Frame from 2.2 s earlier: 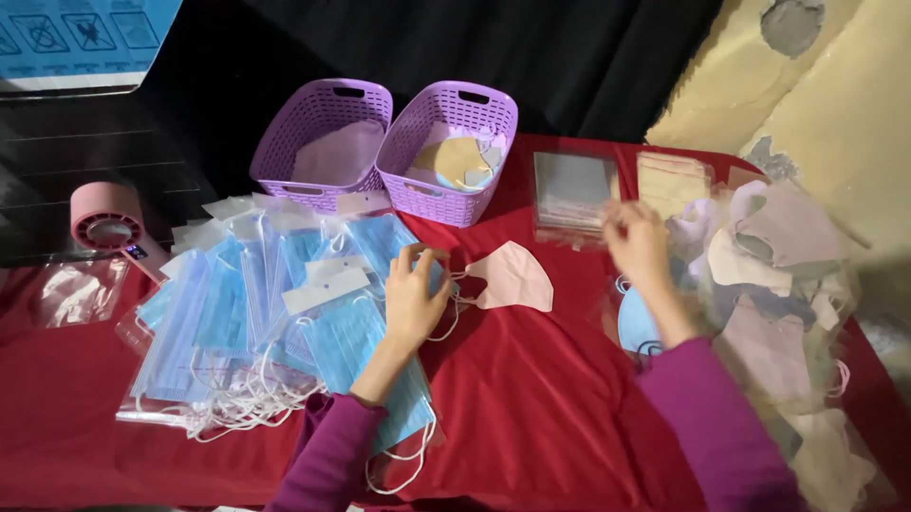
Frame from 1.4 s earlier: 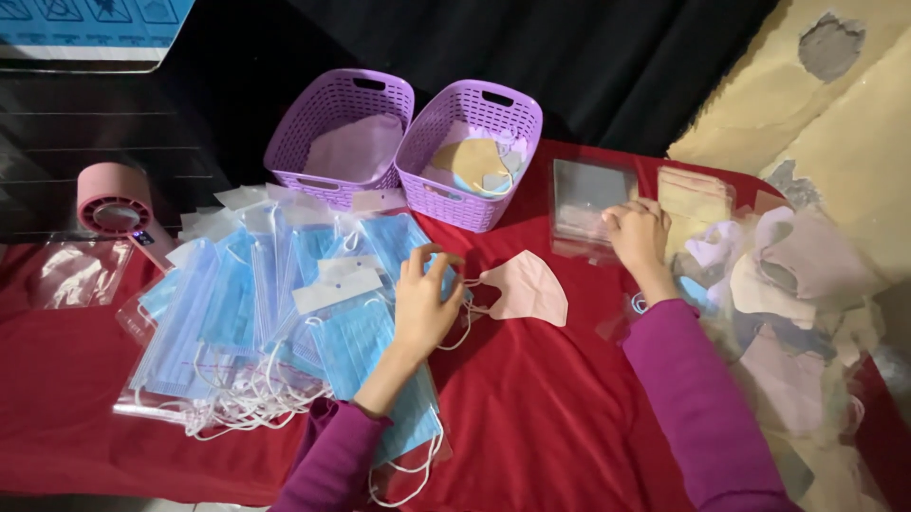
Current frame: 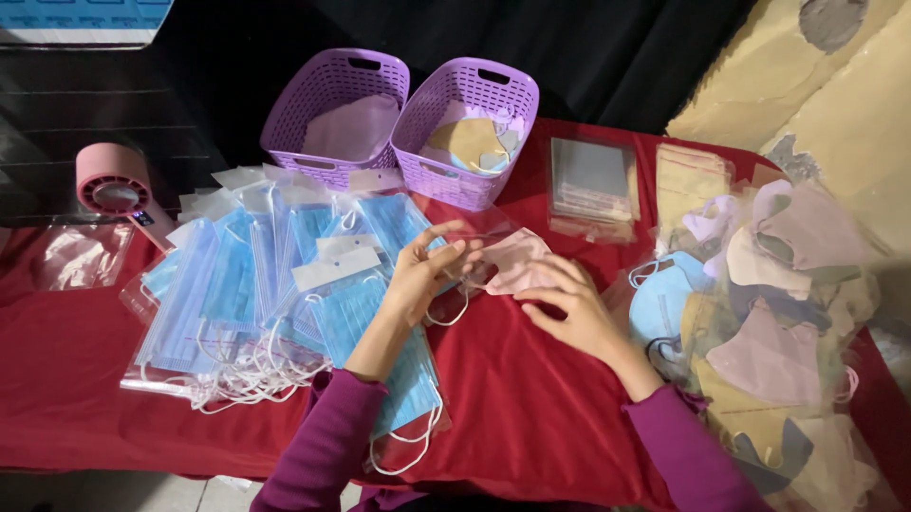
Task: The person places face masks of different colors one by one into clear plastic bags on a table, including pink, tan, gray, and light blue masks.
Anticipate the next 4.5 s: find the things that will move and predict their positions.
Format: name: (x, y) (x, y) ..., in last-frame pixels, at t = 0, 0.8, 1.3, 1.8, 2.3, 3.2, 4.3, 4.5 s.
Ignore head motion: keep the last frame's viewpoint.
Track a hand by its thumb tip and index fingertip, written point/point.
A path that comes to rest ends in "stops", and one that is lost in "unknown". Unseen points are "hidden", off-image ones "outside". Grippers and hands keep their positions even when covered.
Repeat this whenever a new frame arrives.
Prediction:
pink face mask: (518, 263) (518, 285) (516, 322) (532, 292) (526, 296) (537, 284) (505, 270) (507, 274)
clear plastic bag: (477, 245) (475, 232) (473, 233) (472, 239) (505, 257) (523, 237) (501, 257) (496, 247)
left hand: (465, 243)/(462, 221) (457, 235)/(453, 214) (461, 238)/(455, 215) (470, 245)/(462, 217) (498, 274)/(490, 238) (505, 284)/(508, 266) (483, 262)/(475, 243) (498, 270)/(483, 238)
right hand: (524, 306)/(520, 296) (526, 298)/(537, 252) (521, 316)/(530, 297) (538, 287)/(543, 267) (538, 277)/(536, 281) (554, 275)/(542, 270) (529, 293)/(525, 268) (520, 297)/(523, 271)

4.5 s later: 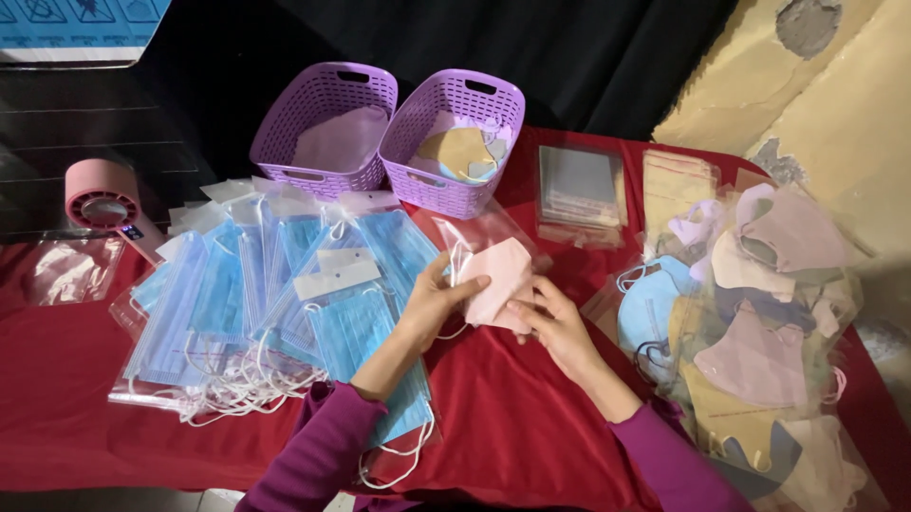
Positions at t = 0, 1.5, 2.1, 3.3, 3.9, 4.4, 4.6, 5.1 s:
pink face mask: (498, 283) (507, 282) (513, 272) (510, 268) (532, 246) (758, 258) (765, 252) (765, 252)
clear plastic bag: (487, 256) (511, 265) (509, 258) (510, 268) (535, 247) (762, 258) stops
left hand: (489, 280)/(474, 247) (504, 296)/(503, 258) (492, 286)/(491, 262) (490, 278)/(493, 264) (493, 285)/(492, 256) (446, 260)/(454, 241) (406, 246)/(413, 225) (438, 136)/(441, 128)
right hand: (511, 306)/(514, 279) (528, 282)/(521, 311) (518, 305)/(515, 304) (524, 293)/(525, 298) (573, 262)/(584, 239) (802, 276)/outside (785, 281)/(845, 250) (576, 313)/(575, 284)

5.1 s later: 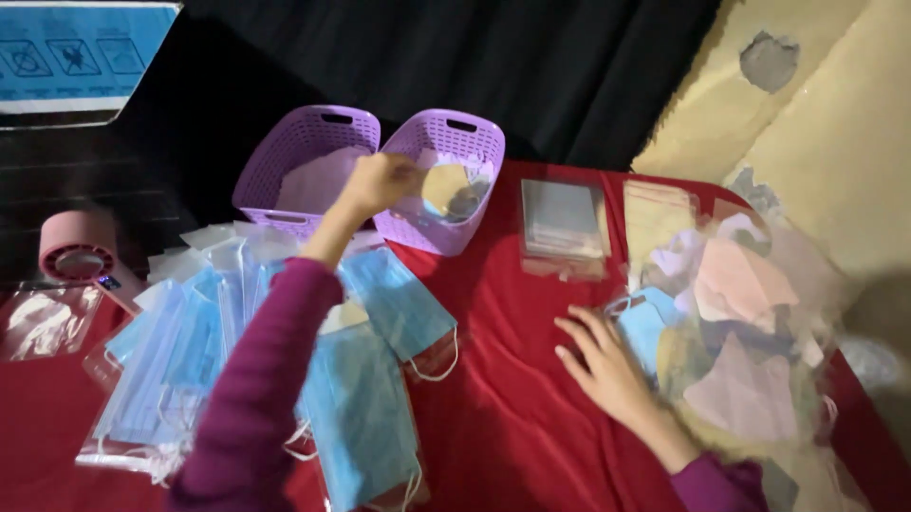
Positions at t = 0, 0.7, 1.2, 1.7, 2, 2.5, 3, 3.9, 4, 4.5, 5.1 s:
tan face mask: (444, 185) (450, 189) (442, 149) (482, 306) (486, 333) (486, 333) (486, 333) (486, 333) (486, 333) (473, 375) (493, 380)
clear plastic bag: hidden hidden hidden (563, 224) (563, 224) (563, 224) (561, 226) (475, 303) (474, 302) (478, 292) (477, 289)
left hand: (417, 177)/(419, 169) (417, 194)/(419, 166) (425, 163)/(417, 153) (458, 309)/(455, 297) (427, 295)/(426, 275) (402, 288)/(414, 283) (433, 310)/(447, 294) (452, 285)/(452, 265) stops
right hand: (559, 349)/(555, 320) (562, 346)/(557, 321) (563, 347)/(558, 323) (569, 346)/(558, 331) (614, 314)/(602, 302) (568, 226)/(573, 214) (568, 244)/(569, 237) (512, 329)/(519, 294) (504, 336)/(508, 303) (496, 355)/(495, 330) (499, 365)/(497, 327)

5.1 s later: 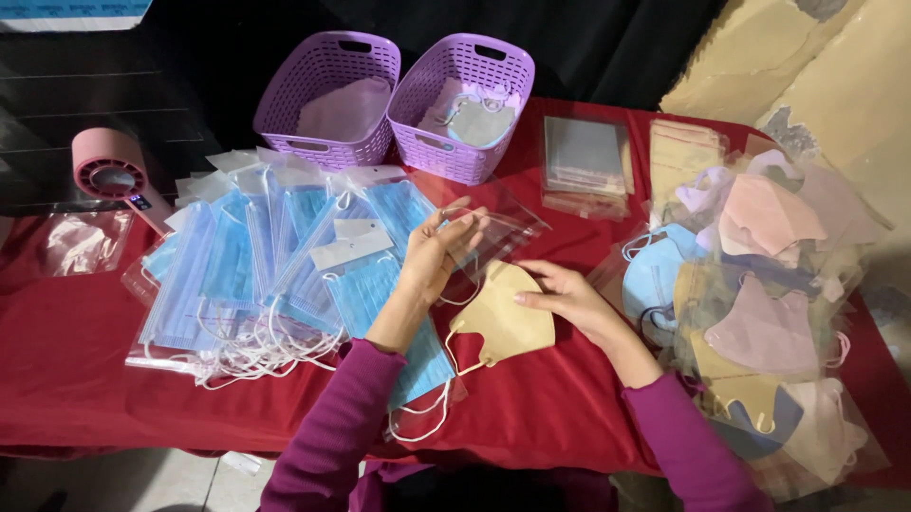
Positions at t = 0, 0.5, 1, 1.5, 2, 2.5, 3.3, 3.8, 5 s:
tan face mask: (508, 313) (524, 293) (541, 260) (537, 269) (547, 254) (514, 239) (520, 233) (532, 240) (774, 216)
clear plastic bag: (495, 223) (487, 217) (479, 231) (482, 229) (505, 234) (516, 232) (526, 238) (536, 251) (774, 216)
left hand: (472, 216)/(470, 198) (465, 212)/(462, 193) (462, 210)/(456, 190) (464, 213)/(457, 189) (507, 244)/(494, 203) (506, 242)/(486, 197) (535, 262)/(526, 244) (514, 238)/(515, 235) (432, 208)/(442, 190)
right hand: (515, 300)/(514, 265) (538, 284)/(539, 269) (555, 261)/(562, 246) (550, 267)/(554, 250) (551, 258)/(555, 244) (544, 263)/(544, 256) (558, 254)/(562, 256) (556, 248)/(563, 241) (881, 244)/(905, 205)

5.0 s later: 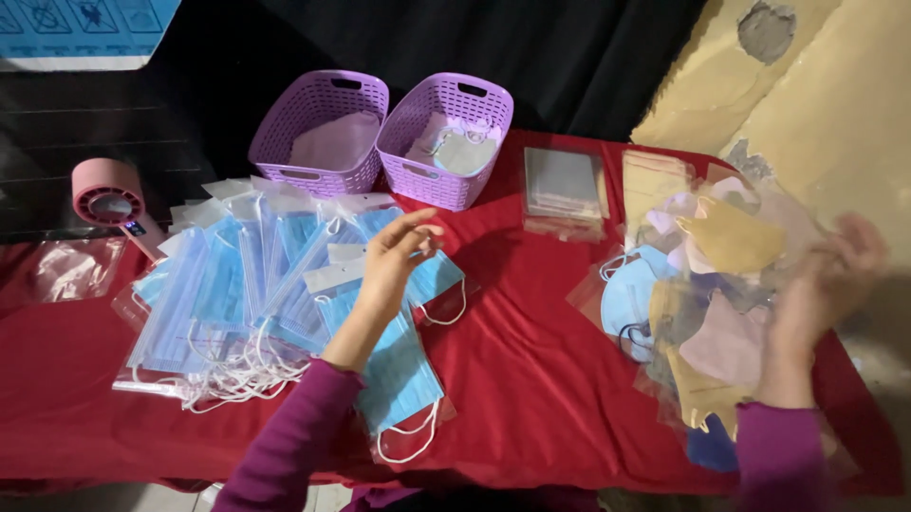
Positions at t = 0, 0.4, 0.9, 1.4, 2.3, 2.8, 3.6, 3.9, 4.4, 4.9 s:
gray face mask: (464, 154) (464, 154) (464, 154) (482, 151) (491, 137) (472, 150) (525, 135) (531, 271) (556, 258) (556, 258)
left hand: (425, 230)/(434, 213) (418, 166)/(423, 151) (462, 156)/(447, 128) (471, 179)/(471, 148) (467, 155)/(456, 144) (454, 157)/(451, 152) (478, 197)/(485, 183) (496, 316)/(497, 282) (469, 276)/(475, 267) (462, 271)/(469, 265)
right hand: (833, 259)/(850, 223) (517, 305)/(504, 278) (523, 304)/(514, 276) (521, 301)/(513, 276) (523, 303)/(518, 279) (521, 307)/(513, 282) (531, 291)/(521, 274) (565, 267)/(548, 251) (612, 248)/(609, 228) (564, 197)/(563, 191)

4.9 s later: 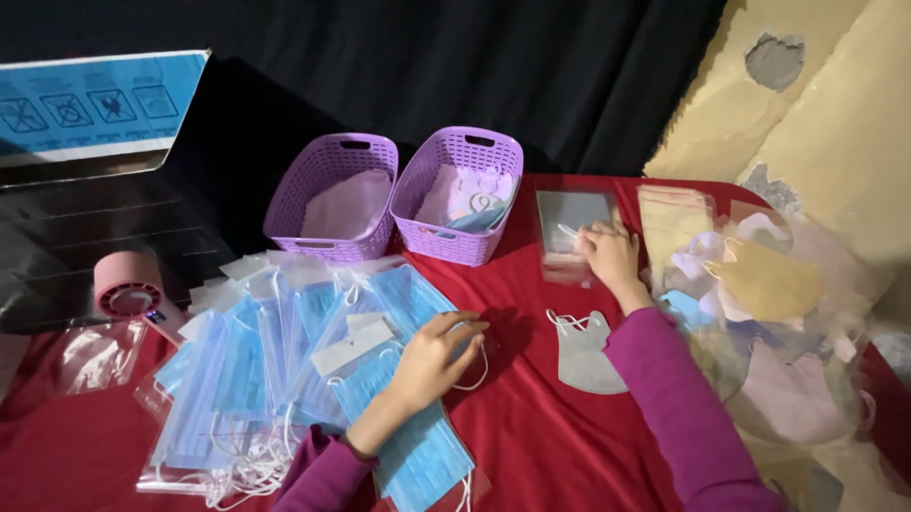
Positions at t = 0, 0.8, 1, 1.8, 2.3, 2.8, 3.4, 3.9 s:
gray face mask: (588, 357) (588, 357) (588, 357) (573, 361) (560, 377) (557, 393) (555, 366) (560, 352)
clear plastic bag: (576, 230) (512, 315) (504, 320) (498, 316) (503, 311) (501, 311) (483, 304) (485, 307)
left hand: (480, 339)/(487, 330) (508, 308)/(497, 305) (501, 331)/(498, 307) (477, 308)/(476, 287) (477, 306)/(476, 281) (475, 304)/(479, 284) (461, 296)/(464, 277) (461, 295)/(461, 275)
right hand: (578, 238)/(577, 231) (544, 354)/(528, 339) (530, 371)/(522, 348) (582, 349)/(588, 329) (571, 357)/(560, 334) (570, 382)/(562, 344) (593, 337)/(576, 315) (562, 363)/(566, 345)

